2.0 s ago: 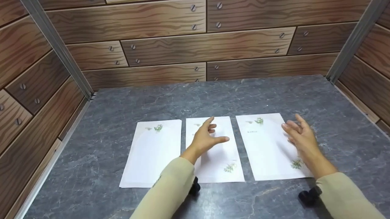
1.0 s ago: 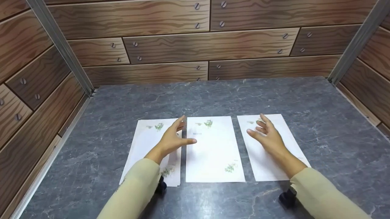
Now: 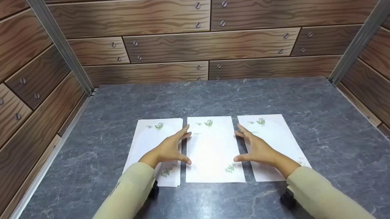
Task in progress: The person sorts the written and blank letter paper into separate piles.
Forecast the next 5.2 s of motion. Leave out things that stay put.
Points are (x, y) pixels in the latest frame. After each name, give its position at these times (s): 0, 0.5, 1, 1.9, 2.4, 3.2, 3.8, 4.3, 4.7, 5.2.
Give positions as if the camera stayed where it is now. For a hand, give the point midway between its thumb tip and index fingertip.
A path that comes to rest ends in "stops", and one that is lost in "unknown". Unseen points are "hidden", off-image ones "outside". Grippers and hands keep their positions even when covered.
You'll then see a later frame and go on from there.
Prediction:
left hand: (197, 145) (199, 151) (199, 154) (199, 155) (198, 153) (195, 145) (194, 142) (192, 141) (192, 143) (193, 137)
right hand: (240, 143) (237, 149) (236, 151) (236, 152) (237, 150) (240, 142) (241, 141) (240, 139) stops

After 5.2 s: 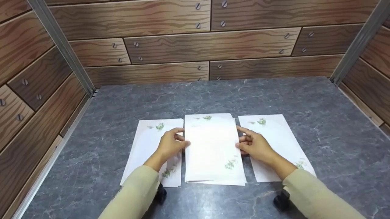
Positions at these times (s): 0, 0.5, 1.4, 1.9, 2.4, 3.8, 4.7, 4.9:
written floral letter sheet: (211, 146) (216, 140) (240, 139) (255, 142) (267, 145) (273, 147) stops
left hand: (193, 138) (197, 131) (219, 130) (233, 133) (243, 135) (247, 140) (248, 140) (248, 136)
right hand: (241, 138) (246, 134) (269, 134) (282, 136) (293, 139) (300, 141) (301, 135) (300, 128)

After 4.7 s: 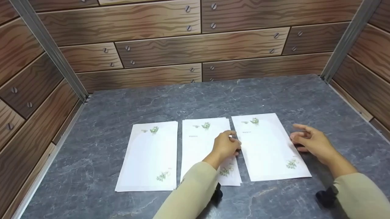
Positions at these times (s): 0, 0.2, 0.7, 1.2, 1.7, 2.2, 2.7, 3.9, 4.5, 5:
left hand: (242, 139) (242, 136) (233, 128) (211, 127) (199, 135) (197, 147) (196, 153) (195, 154) (195, 153) (193, 146)
right hand: (294, 132) (293, 126) (282, 118) (267, 119) (250, 126) (236, 137) (232, 145) (232, 149) (232, 147) (233, 143)

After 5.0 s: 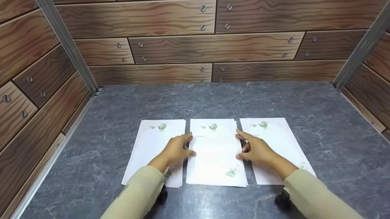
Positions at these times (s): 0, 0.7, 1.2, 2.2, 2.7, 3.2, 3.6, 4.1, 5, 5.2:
written floral letter sheet: (215, 151) (217, 151) (217, 150) (229, 141) (246, 140) (261, 144) (267, 146) (271, 149) (274, 151) (274, 151)
left hand: (200, 145) (198, 142) (198, 142) (209, 133) (225, 132) (238, 136) (244, 139) (248, 142) stops
right hand: (241, 145) (244, 141) (244, 140) (257, 130) (273, 129) (287, 132) (293, 134) (296, 137) (298, 141) (299, 140)

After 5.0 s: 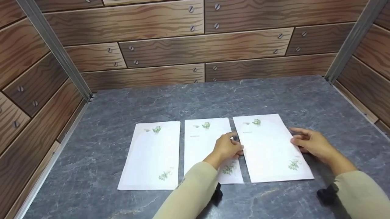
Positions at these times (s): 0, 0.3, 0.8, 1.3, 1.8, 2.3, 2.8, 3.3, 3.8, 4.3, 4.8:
left hand: (244, 142) (244, 142) (244, 139) (228, 132) (214, 132) (202, 133) (198, 143) (197, 151) (197, 155) stops
right hand: (292, 136) (293, 136) (294, 132) (291, 125) (278, 122) (259, 123) (241, 134) unknown

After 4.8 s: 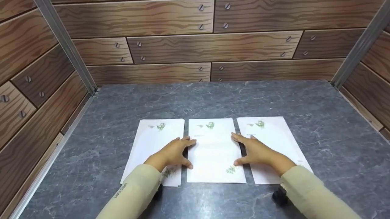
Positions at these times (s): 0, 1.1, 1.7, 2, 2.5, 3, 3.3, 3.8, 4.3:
written floral letter sheet: (214, 150) (215, 150) (215, 149) (215, 149) (215, 148) (217, 142) (221, 139) (232, 138) (240, 138)
left hand: (201, 155) (200, 147) (197, 140) (197, 140) (197, 138) (198, 135) (203, 133) (213, 131) (220, 131)
right hand: (236, 150) (237, 145) (240, 139) (240, 138) (241, 137) (242, 134) (248, 131) (259, 130) (266, 129)

